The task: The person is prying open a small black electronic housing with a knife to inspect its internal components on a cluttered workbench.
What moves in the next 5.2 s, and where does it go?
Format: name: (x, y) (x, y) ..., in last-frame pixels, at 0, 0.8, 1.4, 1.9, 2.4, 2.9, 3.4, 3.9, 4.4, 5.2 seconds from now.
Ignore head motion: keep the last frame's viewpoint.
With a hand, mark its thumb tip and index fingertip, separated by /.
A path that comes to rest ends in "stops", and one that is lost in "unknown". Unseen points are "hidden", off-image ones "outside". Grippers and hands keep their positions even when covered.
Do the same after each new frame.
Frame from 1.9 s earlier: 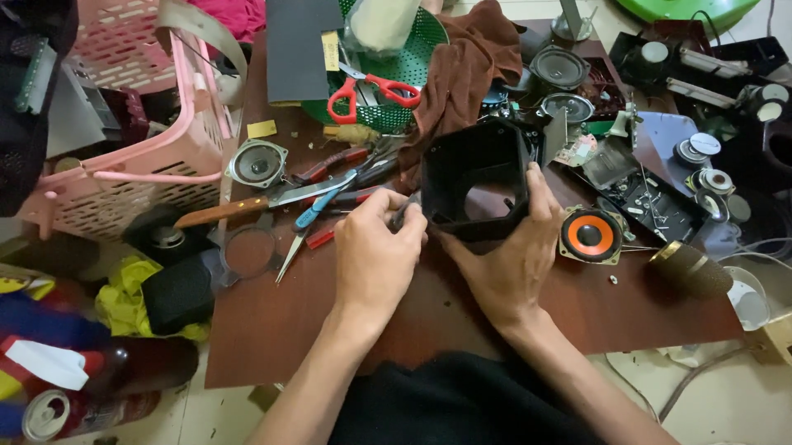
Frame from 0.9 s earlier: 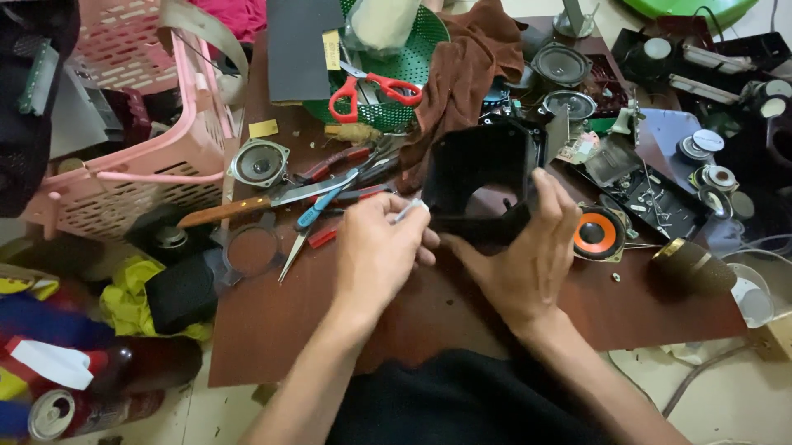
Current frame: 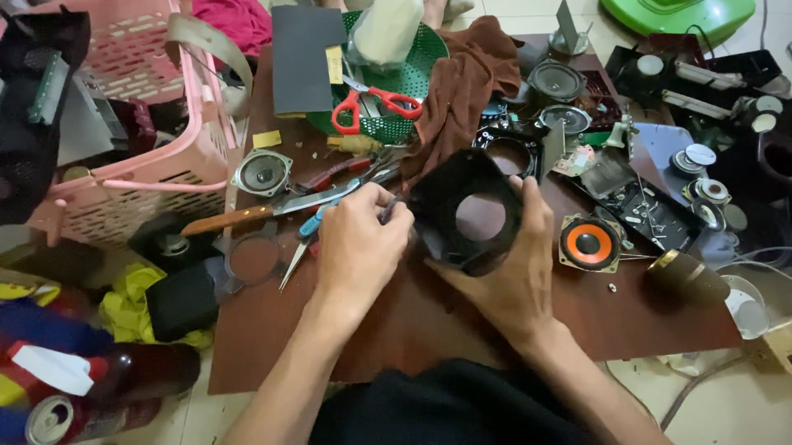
black plastic speaker housing: (464, 211) (458, 211) (456, 209) (468, 208) (469, 207) (470, 205) (472, 193) (473, 195) (463, 202) (466, 196)
small razor blade: (398, 201) (403, 236) (404, 248) (408, 232) (411, 242) (410, 239) (397, 205) (406, 211) (394, 210) (421, 252)
left hand: (397, 207)/(393, 212) (405, 239)/(408, 243) (409, 249)/(409, 256) (414, 235)/(410, 237) (417, 244)/(419, 249) (415, 240)/(419, 250) (399, 211)/(406, 222) (400, 222)/(410, 233) (396, 220)/(392, 226) (423, 262)/(432, 270)
right hand: (435, 257)/(534, 183) (425, 252)/(515, 187) (430, 246)/(512, 190) (431, 249)/(508, 175) (435, 248)/(514, 181) (434, 245)/(518, 180) (456, 242)/(540, 151) (458, 248)/(517, 156) (436, 240)/(524, 174) (442, 227)/(529, 181)

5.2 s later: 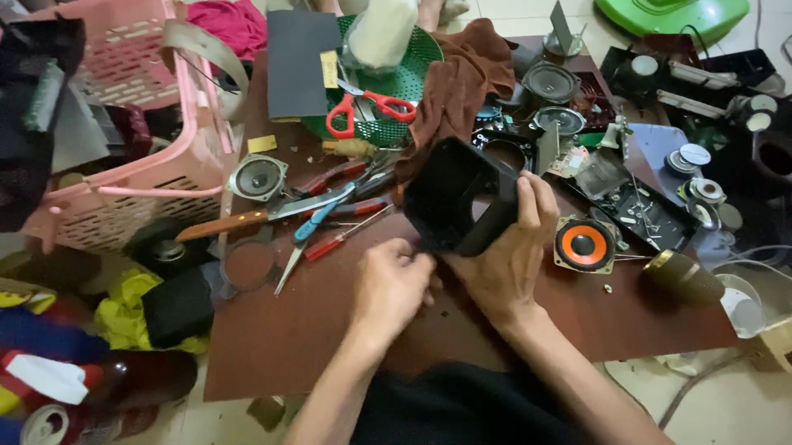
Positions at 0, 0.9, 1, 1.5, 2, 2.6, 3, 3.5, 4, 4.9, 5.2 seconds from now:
small razor blade: (417, 253) (391, 210) (391, 210) (390, 210) (395, 213) (420, 243) (422, 246) (414, 233) (420, 239) (400, 229) (404, 234)
left hand: (419, 263)/(428, 271) (393, 213)/(400, 224) (391, 213)/(400, 225) (392, 216)/(400, 226) (397, 223)/(405, 229) (418, 248)/(425, 255) (423, 252)/(430, 259) (412, 238)/(418, 247) (418, 241)/(425, 256) (404, 235)/(404, 233) (407, 243)/(408, 238)
right hand: (437, 228)/(523, 181) (432, 227)/(518, 182) (433, 229)/(518, 181) (433, 228)/(517, 183) (441, 226)/(514, 182) (441, 225)/(519, 181) (440, 225)/(521, 183) (447, 220)/(520, 181) (441, 224)/(520, 177) (452, 214)/(492, 182) (448, 217)/(485, 187)

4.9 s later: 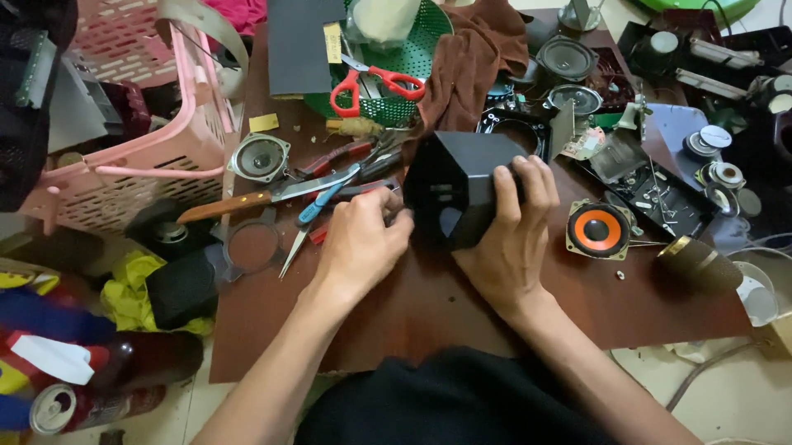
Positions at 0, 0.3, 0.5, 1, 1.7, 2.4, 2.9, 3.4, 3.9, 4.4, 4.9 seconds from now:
black plastic speaker housing: (462, 189) (460, 192) (457, 194) (456, 193) (456, 192) (477, 182) (459, 194) (441, 203) (446, 197) (472, 193) (481, 199)
small razor blade: (401, 213) (405, 218) (401, 221) (406, 236) (406, 251) (419, 224) (412, 204) (401, 231) (410, 237) (405, 190) (412, 205)
left hand: (405, 219)/(405, 217) (408, 227)/(409, 222) (406, 226)/(407, 219) (412, 242)/(410, 239) (412, 257)/(411, 258) (414, 239)/(423, 238) (413, 213)/(410, 211) (405, 238)/(405, 236) (416, 245)/(420, 239) (405, 204)/(410, 206) (411, 210)/(412, 211)
right hand: (456, 197)/(500, 163) (452, 200)/(492, 168) (450, 201)/(489, 169) (446, 203)/(480, 171) (452, 207)/(481, 168) (441, 241)/(532, 156) (449, 230)/(521, 164) (457, 236)/(485, 178) (457, 237)/(502, 171) (459, 250)/(519, 170) (443, 235)/(543, 158)

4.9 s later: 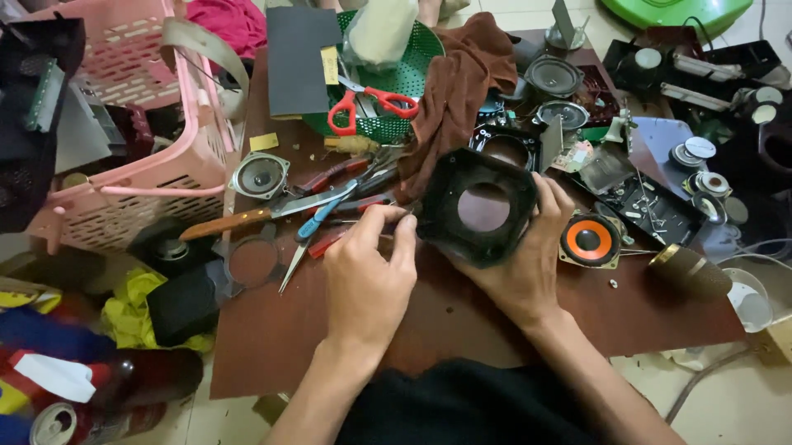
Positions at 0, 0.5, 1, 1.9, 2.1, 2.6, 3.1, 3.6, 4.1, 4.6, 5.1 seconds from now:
black plastic speaker housing: (476, 208) (457, 215) (453, 216) (455, 212) (457, 212) (458, 212) (463, 210) (461, 210) (465, 212) (463, 211) (456, 212)
small razor blade: (410, 214) (402, 241) (423, 261) (435, 265) (427, 259) (410, 242) (420, 249) (415, 241) (434, 256) (417, 222) (429, 250)
left hand: (408, 219)/(410, 220) (406, 248)/(404, 251) (427, 267)/(427, 267) (439, 273)/(435, 270) (426, 264)/(424, 262) (412, 248)/(409, 245) (423, 256)/(422, 260) (414, 245)/(412, 247) (441, 261)/(441, 261) (417, 233)/(413, 235) (431, 257)/(434, 250)
right hand: (441, 243)/(535, 167) (443, 234)/(515, 183) (450, 226)/(499, 187) (461, 224)/(492, 193) (459, 225)/(495, 191) (465, 221)/(495, 188) (465, 219)/(510, 181) (465, 220)/(500, 184) (463, 223)/(512, 183) (454, 255)/(530, 173) (441, 252)/(507, 182)

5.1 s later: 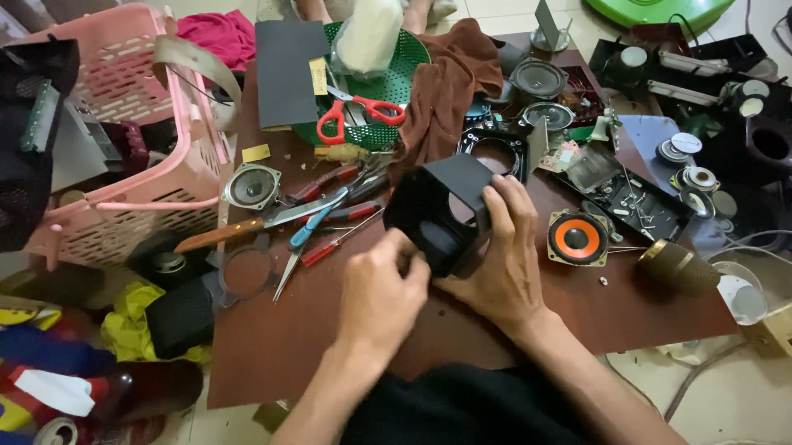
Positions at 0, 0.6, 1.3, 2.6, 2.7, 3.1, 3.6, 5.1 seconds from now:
small razor blade: (416, 253) (398, 250) (417, 267) (409, 257) (391, 239) (415, 256) (407, 260) (409, 236)
left hand: (417, 261)/(421, 254) (402, 256)/(400, 246) (419, 277)/(420, 274) (412, 263)/(411, 259) (394, 245)/(389, 239) (418, 263)/(415, 260) (410, 265)/(412, 258) (413, 243)/(409, 245)
right hand: (429, 256)/(487, 184) (430, 259)/(476, 190) (433, 258)/(473, 192) (441, 258)/(471, 192) (441, 257)/(475, 192) (441, 256)/(474, 191) (446, 255)/(471, 192) (442, 247)/(508, 180)

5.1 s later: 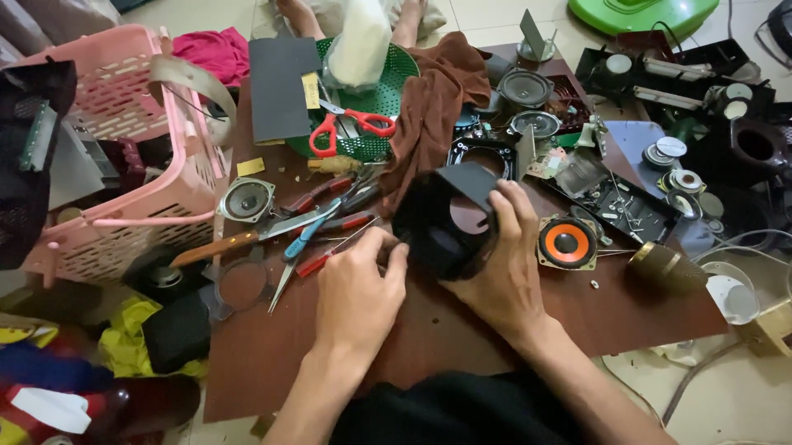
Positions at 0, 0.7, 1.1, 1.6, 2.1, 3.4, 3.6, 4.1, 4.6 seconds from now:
small razor blade: (401, 245) (415, 267) (404, 257) (409, 261) (419, 269) (418, 271) (399, 246) (403, 247) (403, 219)
left hand: (405, 251)/(401, 253) (414, 275)/(411, 278) (401, 266)/(396, 268) (411, 268)/(403, 269) (419, 276)/(409, 274) (418, 274)/(416, 276) (405, 253)/(403, 255) (406, 254)/(406, 260) (402, 230)/(407, 235)
right hand: (435, 254)/(496, 188) (434, 261)/(479, 204) (436, 253)/(474, 204) (441, 249)/(471, 205) (442, 252)/(468, 206) (447, 249)/(470, 205) (437, 250)/(480, 197) (416, 286)/(487, 194) (450, 271)/(503, 206)

